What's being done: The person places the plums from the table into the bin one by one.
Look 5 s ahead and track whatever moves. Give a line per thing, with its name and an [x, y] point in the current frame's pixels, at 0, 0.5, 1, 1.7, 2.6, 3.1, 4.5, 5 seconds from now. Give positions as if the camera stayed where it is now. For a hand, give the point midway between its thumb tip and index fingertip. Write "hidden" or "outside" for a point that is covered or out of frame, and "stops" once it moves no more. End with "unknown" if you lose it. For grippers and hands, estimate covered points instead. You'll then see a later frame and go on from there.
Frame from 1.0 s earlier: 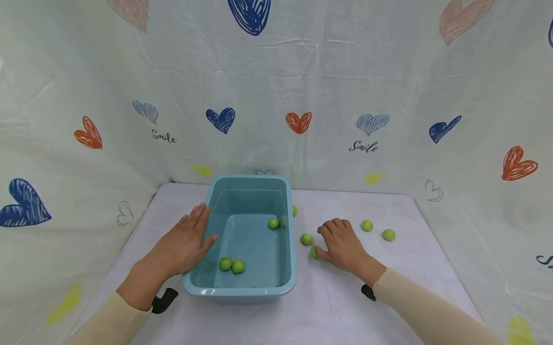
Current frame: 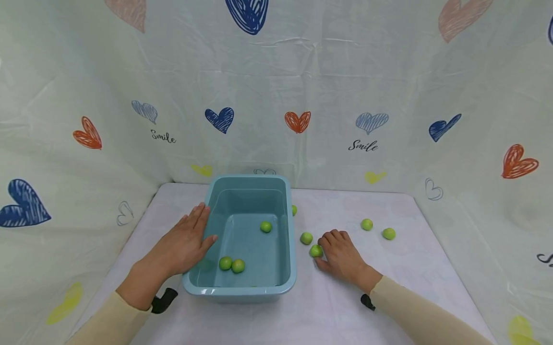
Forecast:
green plum: [316, 251] [317, 251] [329, 244] [337, 234] [328, 228] [315, 212] [237, 225] [240, 227]
right hand: [317, 254] [318, 254] [331, 247] [340, 238] [330, 231] [316, 215] [235, 228] [238, 229]

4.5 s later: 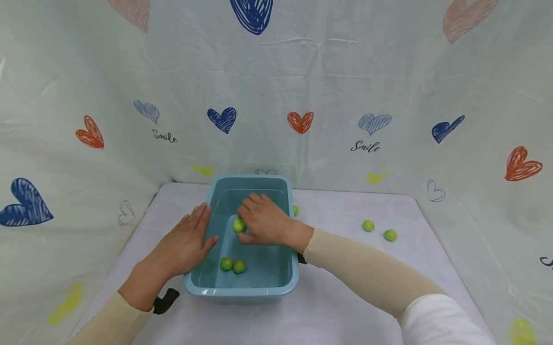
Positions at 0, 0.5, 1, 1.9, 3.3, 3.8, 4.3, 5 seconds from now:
green plum: [239, 225] [242, 228] [242, 228] [242, 253] stops
right hand: [237, 228] [240, 230] [241, 230] [237, 229] [279, 203] [306, 221] [309, 238] [308, 241]

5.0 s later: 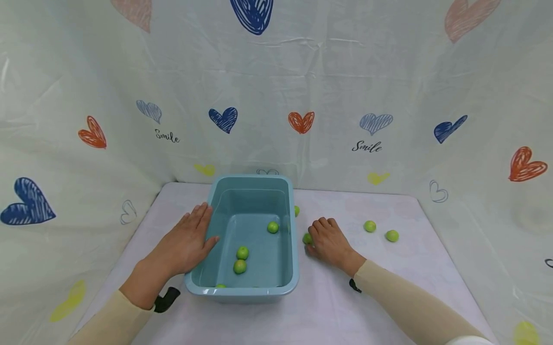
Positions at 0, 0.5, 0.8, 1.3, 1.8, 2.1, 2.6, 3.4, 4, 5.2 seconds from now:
green plum: [308, 239] [309, 238] [310, 237] [315, 219] [307, 196] [294, 188] [262, 197] [247, 219] [249, 216] [278, 236]
right hand: [309, 242] [312, 241] [312, 240] [316, 222] [307, 199] [294, 191] [263, 201] [247, 223] [250, 219] [252, 212]

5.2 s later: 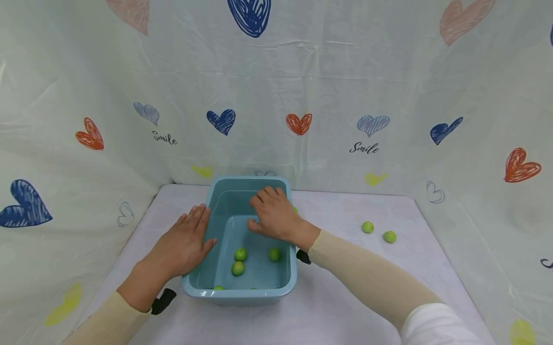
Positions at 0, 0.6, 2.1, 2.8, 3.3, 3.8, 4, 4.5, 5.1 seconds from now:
green plum: [296, 211] [296, 211] hidden [307, 210] [318, 212] [322, 216] [322, 217] [317, 216] [308, 201]
right hand: [250, 213] [300, 188] [294, 213] [308, 214] [321, 216] [325, 220] [325, 220] [320, 218] [310, 206]

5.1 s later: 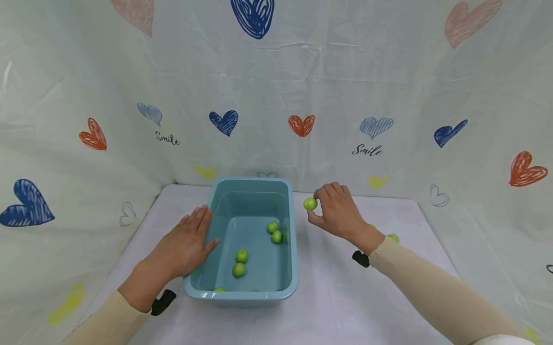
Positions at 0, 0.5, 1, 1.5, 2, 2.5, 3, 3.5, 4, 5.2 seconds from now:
green plum: [310, 203] [276, 205] [256, 221] [254, 223] [257, 252] stops
right hand: [312, 208] [277, 208] [256, 225] [254, 225] [255, 224] [258, 214] [311, 203] [360, 219] [389, 235] [399, 244]

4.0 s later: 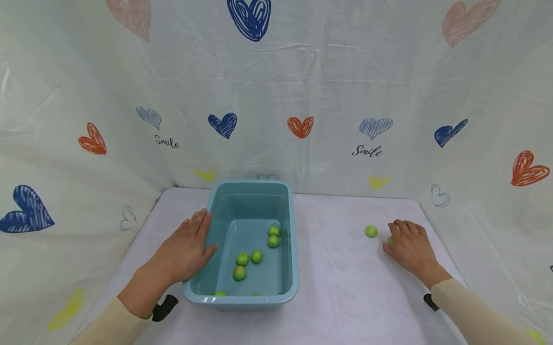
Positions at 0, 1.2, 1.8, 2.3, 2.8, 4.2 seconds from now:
green plum: [390, 241] [395, 237] [394, 236] [392, 234] [387, 233] [333, 210]
right hand: [390, 236] [400, 244] [399, 243] [398, 240] [392, 237] [337, 213]

